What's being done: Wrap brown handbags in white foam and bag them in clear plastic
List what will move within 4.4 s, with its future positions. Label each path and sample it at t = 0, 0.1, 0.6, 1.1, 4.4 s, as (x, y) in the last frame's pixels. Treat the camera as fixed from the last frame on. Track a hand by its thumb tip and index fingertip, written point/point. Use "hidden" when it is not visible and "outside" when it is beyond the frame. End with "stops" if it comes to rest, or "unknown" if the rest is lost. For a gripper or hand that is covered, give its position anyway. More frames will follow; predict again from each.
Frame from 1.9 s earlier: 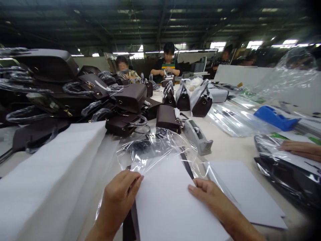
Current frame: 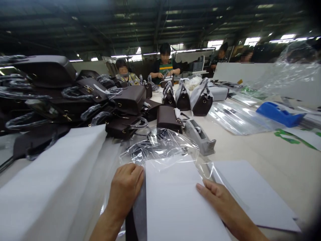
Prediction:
foam-wrapped brown handbag: (139, 211) (139, 213) (140, 208) (135, 209) (167, 168)
clear plastic bag with logo: (160, 149) (162, 149) (158, 150) (156, 151) (157, 162)
white card sheet: (178, 204) (180, 204) (180, 202) (171, 204) (163, 220)
left hand: (142, 172)/(143, 173) (137, 171)/(139, 168) (131, 175)/(131, 177) (132, 173)/(132, 167) (123, 212)/(123, 211)
right hand: (198, 186)/(201, 198) (197, 187)/(201, 198) (196, 188)/(201, 198) (189, 187)/(202, 197) outside

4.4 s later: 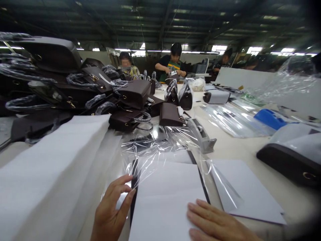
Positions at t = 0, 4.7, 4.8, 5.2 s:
foam-wrapped brown handbag: (173, 159) (153, 138) (154, 149) (163, 156)
clear plastic bag with logo: (163, 153) (153, 144) (154, 154) (163, 162)
left hand: (130, 195)/(130, 194) (120, 139)/(120, 139) (124, 149)/(124, 149) (133, 165)/(134, 170)
right hand: outside/(192, 231) (189, 125)/(191, 124) (186, 132)/(188, 130) (191, 142)/(194, 147)

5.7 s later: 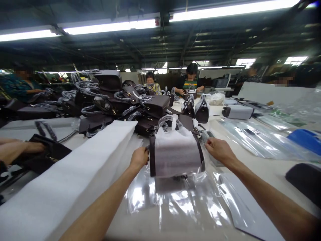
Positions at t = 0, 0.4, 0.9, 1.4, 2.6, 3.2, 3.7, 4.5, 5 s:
foam-wrapped brown handbag: (177, 153) (180, 178) (194, 147) (183, 160) (197, 150) (193, 158) (184, 150) (204, 190) (207, 194)
clear plastic bag with logo: (177, 159) (179, 183) (187, 160) (183, 170) (191, 170) (187, 177) (184, 168) (197, 206) (199, 204)
left hand: (151, 151)/(150, 155) (151, 162)/(149, 166) (145, 132)/(147, 134) (180, 184)/(183, 183) (193, 165)/(187, 165) (209, 177)/(193, 169) (215, 173)/(208, 176) (162, 173)/(162, 169) (158, 168)/(164, 166)
right hand: (207, 147)/(208, 150) (188, 152)/(184, 129) (186, 103)/(189, 102) (174, 127)/(178, 129) (188, 110)/(193, 114) (179, 115)/(184, 120) (175, 116)/(179, 118) (206, 152)/(202, 150) unknown

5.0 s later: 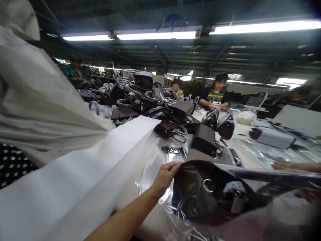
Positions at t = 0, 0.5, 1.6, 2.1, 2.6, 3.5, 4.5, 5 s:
foam-wrapped brown handbag: (231, 204) hidden (210, 181) (225, 144) (188, 123) hidden (202, 188) (202, 188)
clear plastic bag with logo: (221, 211) (232, 223) (206, 189) (262, 160) (226, 138) (233, 174) (198, 194) (201, 182)
white card sheet: hidden hidden (233, 170) hidden hidden hidden (186, 150) (186, 150)
left hand: (181, 165)/(185, 166) (190, 162)/(193, 166) (200, 153)/(197, 154) (208, 92)/(199, 100) (181, 72)/(174, 79) unknown

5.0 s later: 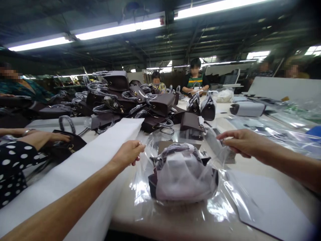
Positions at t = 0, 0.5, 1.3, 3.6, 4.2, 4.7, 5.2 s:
foam-wrapped brown handbag: (183, 175) (184, 141) (181, 166) stops
clear plastic bag with logo: (182, 171) (184, 134) (175, 160) (186, 161) (181, 170) (176, 163) (163, 161)
white card sheet: (268, 204) (268, 204) (268, 204) (171, 88) (167, 133) (191, 160) (188, 162)
left hand: (145, 145)/(144, 152) (132, 102)/(128, 107) (143, 120)/(141, 121) (168, 175)/(173, 175) (160, 170)/(157, 174) (156, 159)/(152, 164) (158, 151)/(155, 156)
right hand: (223, 142)/(217, 141) (245, 83)/(235, 83) (232, 95)/(228, 104) (209, 87)/(214, 60) (192, 129)/(182, 126) (200, 144)/(195, 141) unknown

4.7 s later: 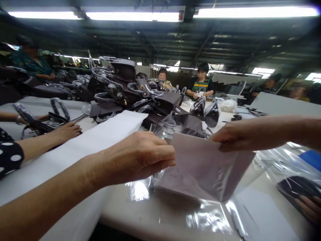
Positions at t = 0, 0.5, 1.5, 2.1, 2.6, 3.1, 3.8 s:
foam-wrapped brown handbag: (198, 171) (198, 171) (198, 171) (240, 112) (256, 118) (245, 130) (265, 121)
clear plastic bag with logo: (203, 173) (184, 167) (198, 158) (222, 109) (259, 115) (248, 129) (268, 118)
white card sheet: (206, 167) (201, 169) (194, 172) (226, 121) (239, 115) (233, 125) hidden
brown handbag: (193, 125) (193, 125) (193, 125) (193, 125) (193, 125) (212, 109) (231, 119)
left hand: (173, 162)/(165, 166) (174, 153)/(168, 158) (184, 130)/(178, 134) unknown

